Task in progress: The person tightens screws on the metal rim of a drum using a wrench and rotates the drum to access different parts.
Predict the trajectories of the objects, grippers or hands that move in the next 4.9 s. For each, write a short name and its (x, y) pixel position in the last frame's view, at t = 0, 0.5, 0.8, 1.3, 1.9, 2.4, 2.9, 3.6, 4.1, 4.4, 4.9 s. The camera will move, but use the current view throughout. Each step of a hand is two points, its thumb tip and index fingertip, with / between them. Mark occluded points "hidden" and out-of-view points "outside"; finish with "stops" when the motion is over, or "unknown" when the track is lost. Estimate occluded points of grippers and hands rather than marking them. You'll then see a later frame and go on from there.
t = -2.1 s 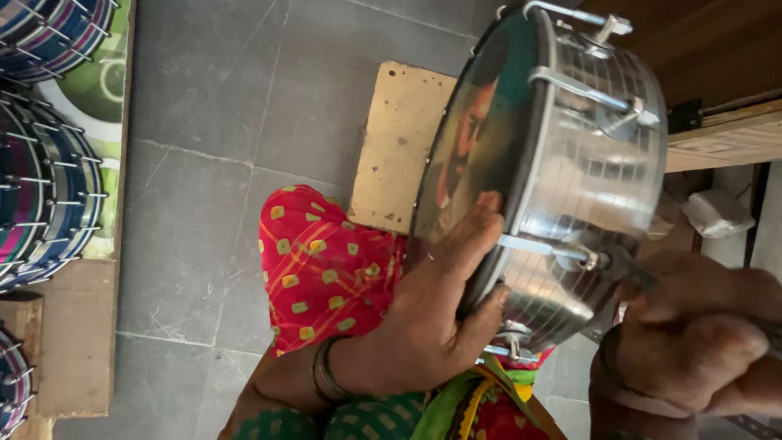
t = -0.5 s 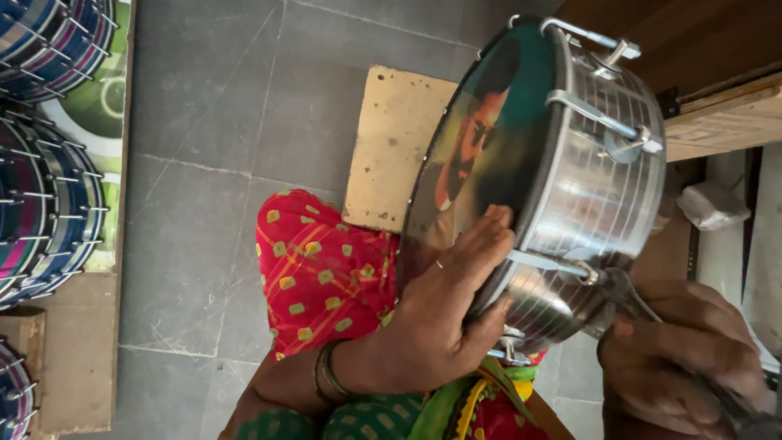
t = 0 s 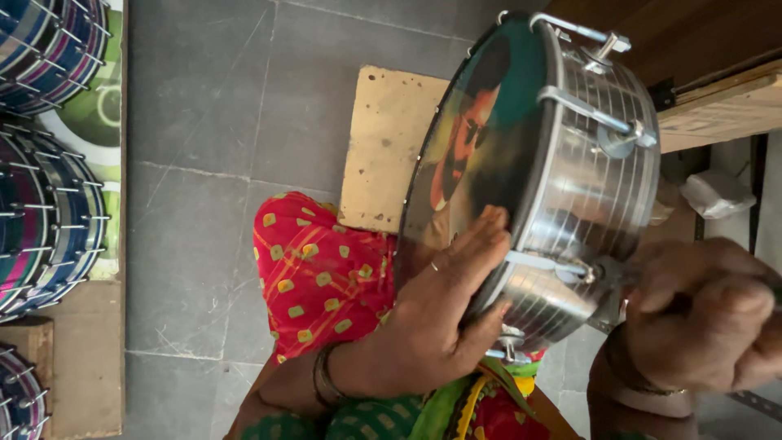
steel drum with printed head: (528, 183) (541, 207) (536, 221) (517, 225) (481, 232) (482, 227) (508, 174) (519, 185) (507, 178) (509, 181) (514, 177)
metal wrench: (696, 296) (712, 306) (660, 335) (739, 279) hidden hidden hidden (744, 229) (645, 319) (668, 212) (635, 303)
left hand: (502, 307)/(498, 235) (504, 297)/(496, 224) (554, 244)/(501, 109) (458, 233)/(437, 135) (450, 292)/(431, 207) (437, 298)/(418, 222) (457, 273)/(438, 198) (468, 249)/(445, 175) (475, 263)/(459, 191) (477, 268)/(467, 200) (473, 265)/(463, 197)
right hand: (725, 280)/(692, 282) (717, 309)/outside (661, 344)/(752, 307) (781, 267)/outside (508, 206)/(501, 203) (486, 189)/(476, 190) (482, 126)/(471, 129) outside/(768, 218) (696, 297)/(710, 268) (714, 166)/(725, 142) (640, 315)/(645, 308)

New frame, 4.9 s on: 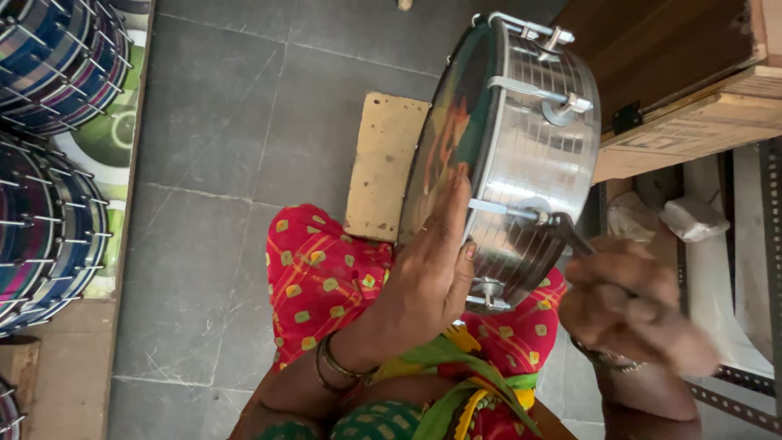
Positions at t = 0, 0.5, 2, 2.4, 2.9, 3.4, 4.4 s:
metal wrench: (617, 281) (662, 208) (641, 308) (612, 172) (645, 242) (605, 283) (603, 275)
right hand: (623, 292)/(627, 285) (688, 203)/(700, 178) (658, 314)/(608, 282) (656, 139)/(663, 117) (664, 208)/(706, 177) (626, 295)/(604, 269) (592, 281)/(587, 261)

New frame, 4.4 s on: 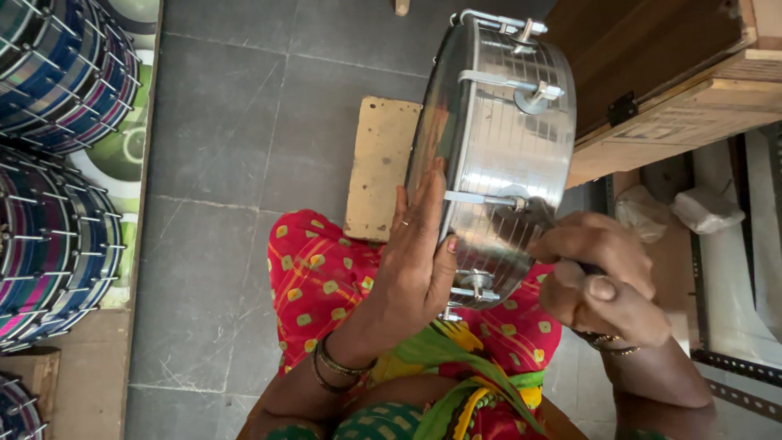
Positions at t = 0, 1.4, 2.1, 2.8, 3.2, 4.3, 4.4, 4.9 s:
metal wrench: (584, 263) (596, 166) (612, 238) (615, 251) (643, 183) (600, 267) (608, 260) (594, 165)
left hand: (451, 239)/(434, 174) (452, 250)/(436, 185) (458, 255)/(444, 188) (460, 255)/(448, 188) (466, 253)/(457, 186) (458, 257)/(434, 192) (459, 261)/(430, 197) (460, 253)/(433, 192)
right hand: (573, 269)/(567, 249) (618, 128)/(638, 67) (627, 213)/(675, 159) (625, 234)/(693, 196) (661, 168)/(691, 113) (624, 266)/(693, 235) (622, 247)/(684, 206) (594, 136)/(626, 89)

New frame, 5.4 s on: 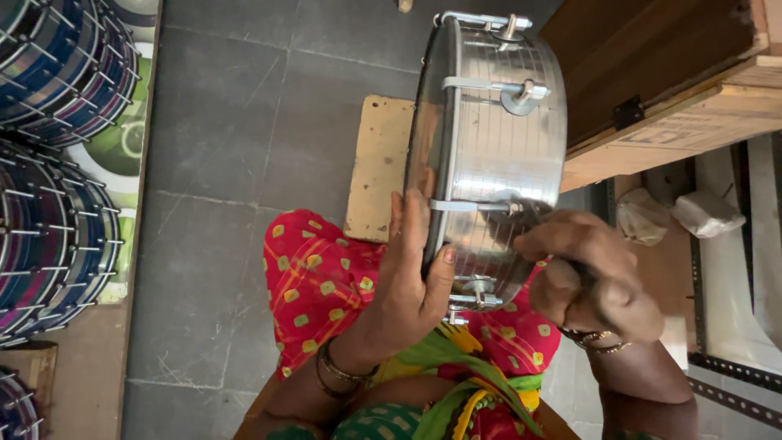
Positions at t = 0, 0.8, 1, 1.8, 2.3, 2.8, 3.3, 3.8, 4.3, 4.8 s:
steel drum with printed head: (486, 164) (477, 164) (482, 161) (483, 157) (488, 171) (477, 203) (488, 225) (481, 229) (487, 193) (479, 173)
metal wrench: (572, 263) (621, 223) (595, 259) (590, 164) (582, 175) (706, 254) hidden hidden hidden hidden
left hand: (446, 253)/(414, 192) (446, 251)/(407, 194) (450, 249)/(413, 192) (456, 244)/(442, 191) (441, 238)/(382, 155) (443, 248)/(402, 168) (473, 308)/(449, 224) (450, 314)/(441, 242) (441, 298)/(422, 227) (435, 253)/(407, 186)
right hand: (608, 263)/(549, 221) (625, 218)/(711, 165) (577, 248)/(633, 221) (604, 134)/(677, 64) (583, 158)/(649, 75) (764, 254)/(745, 218) (506, 207)/(499, 210) (460, 171)/(456, 179) (504, 163)/(508, 175) (541, 147)/(541, 167)

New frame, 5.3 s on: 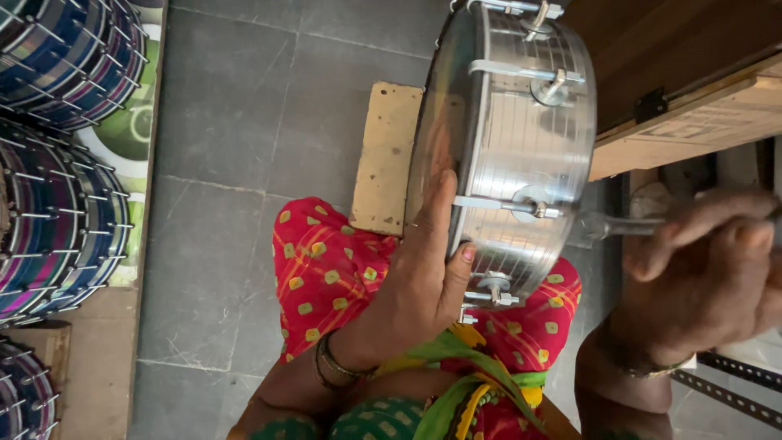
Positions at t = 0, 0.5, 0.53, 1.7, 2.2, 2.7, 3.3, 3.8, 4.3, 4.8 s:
steel drum with printed head: (503, 152) (504, 156) (502, 156) (503, 159) (505, 158) (505, 155) (504, 151) (511, 157) (523, 163) (512, 159)
metal wrench: (678, 226) (632, 309) (650, 305) (659, 214) (648, 193) (686, 219) (682, 295) (621, 172) (648, 257) (649, 171)
left hand: (466, 250)/(442, 179) (474, 256)/(457, 183) (473, 257)/(456, 184) (466, 260)/(450, 190) (467, 260)/(451, 191) (462, 251)/(444, 181) (465, 256)/(443, 186) (463, 269)/(449, 197) (464, 260)/(448, 185) (467, 253)/(452, 184)
right hand: (765, 229)/(706, 228) (693, 286)/(676, 269) (693, 277)/(676, 261) (701, 208)/(722, 172) (673, 182)/(706, 136) (743, 220)/(733, 194) (639, 315)/(680, 291) (635, 132)/(647, 78) (663, 258)/(720, 228) (668, 138)/(714, 76)

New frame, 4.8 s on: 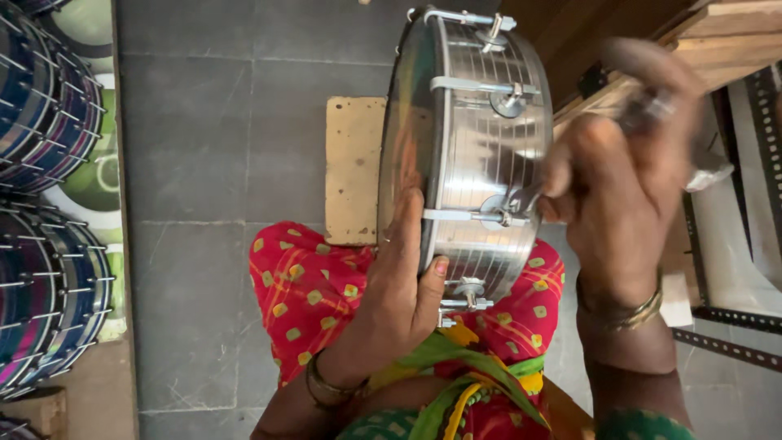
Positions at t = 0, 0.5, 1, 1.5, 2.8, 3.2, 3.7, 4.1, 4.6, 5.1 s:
steel drum with printed head: (466, 161) (462, 161) (460, 164) (459, 165) (451, 162) (453, 163) (451, 160) (450, 161) (468, 172) (469, 189)
metal wrench: (593, 156) (602, 194) (614, 282) (573, 164) (577, 268) (598, 188) (579, 267) (592, 190) (584, 232) (553, 284)
left hand: (438, 260)/(411, 195) (441, 268)/(418, 198) (447, 269)/(427, 201) (444, 271)/(425, 204) (434, 266)/(402, 200) (444, 272)/(418, 207) (438, 264)/(409, 197) (440, 264)/(413, 198) (451, 226)/(412, 153) (445, 175)/(432, 103)
right hand: (604, 122)/(635, 57) (609, 165)/(648, 103) (625, 258)/(676, 214) (577, 128)/(579, 79) (599, 289)/(570, 249) (620, 164)/(655, 109) (618, 278)/(678, 251) (600, 173)/(655, 128) (584, 229)/(645, 181) (564, 292)/(596, 252)

